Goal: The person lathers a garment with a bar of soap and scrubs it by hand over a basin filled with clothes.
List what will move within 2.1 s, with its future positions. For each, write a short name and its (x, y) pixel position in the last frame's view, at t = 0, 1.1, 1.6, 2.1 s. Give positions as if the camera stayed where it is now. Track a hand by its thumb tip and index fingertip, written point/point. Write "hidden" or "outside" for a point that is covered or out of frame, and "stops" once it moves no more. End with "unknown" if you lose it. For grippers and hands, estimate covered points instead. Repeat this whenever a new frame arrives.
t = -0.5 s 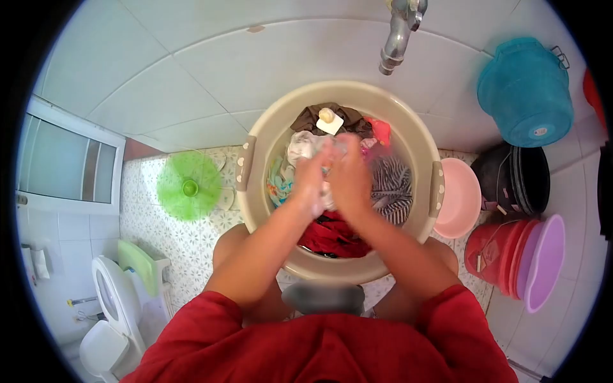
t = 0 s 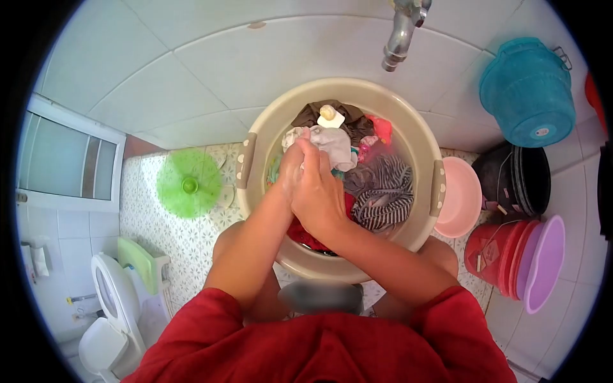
pale pink soapy garment: (329, 149) (316, 159) (323, 201) (340, 193)
left hand: (303, 143)/(324, 144) (305, 137)/(326, 138) (327, 138)/(341, 149) (331, 148)/(344, 155)
right hand: (305, 163)/(312, 133) (306, 177)/(314, 175) (329, 153)/(333, 136) (346, 142)/(347, 124)

